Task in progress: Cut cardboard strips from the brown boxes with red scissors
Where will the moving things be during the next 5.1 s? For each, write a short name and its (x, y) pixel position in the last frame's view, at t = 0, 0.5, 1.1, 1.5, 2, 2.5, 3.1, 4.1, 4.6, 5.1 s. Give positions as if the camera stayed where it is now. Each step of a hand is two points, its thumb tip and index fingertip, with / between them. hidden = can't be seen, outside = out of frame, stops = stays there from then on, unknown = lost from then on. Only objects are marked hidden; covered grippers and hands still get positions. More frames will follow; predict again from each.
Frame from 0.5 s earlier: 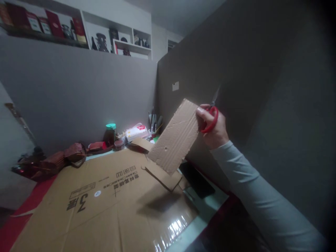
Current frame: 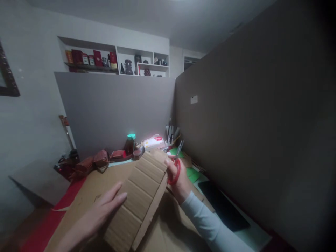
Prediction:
red-handled scissors: (176, 165) (171, 170) (168, 174) (174, 166) (173, 171) (171, 170) (158, 202) (165, 190) stops
ragged-edged cardboard strip: (155, 203) (155, 208) hidden hidden hidden (144, 211) hidden (127, 204) (119, 213) (122, 211)
creased cardboard strip: (136, 202) (142, 195) (131, 191) (134, 190) (141, 198) (133, 193) (121, 190) (127, 206) (119, 215) (122, 213)
right hand: (168, 158)/(166, 155) (159, 168)/(164, 163) (160, 167)/(160, 168) (166, 160)/(166, 158) (167, 162)/(164, 163) (160, 177)/(161, 158) (160, 199)/(158, 194) (159, 179)/(150, 184) (146, 200)/(145, 196) (141, 200)/(143, 185)

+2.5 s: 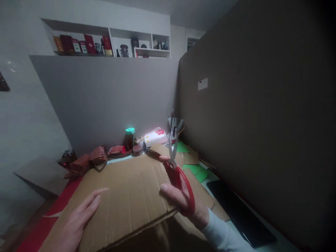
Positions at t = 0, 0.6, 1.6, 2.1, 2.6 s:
red-handled scissors: (176, 174) (160, 207) (168, 192) stops
ragged-edged cardboard strip: (142, 230) hidden (120, 221) (111, 231) (117, 225)
creased cardboard strip: (129, 205) (116, 197) (120, 224) (111, 234) (117, 228)
left hand: (100, 196)/(104, 189) (84, 194)/(87, 189) unknown
right hand: (162, 188)/(162, 161) (163, 206)/(161, 199) (161, 186)/(150, 192) (145, 212)/(144, 207) (140, 211)/(143, 190)

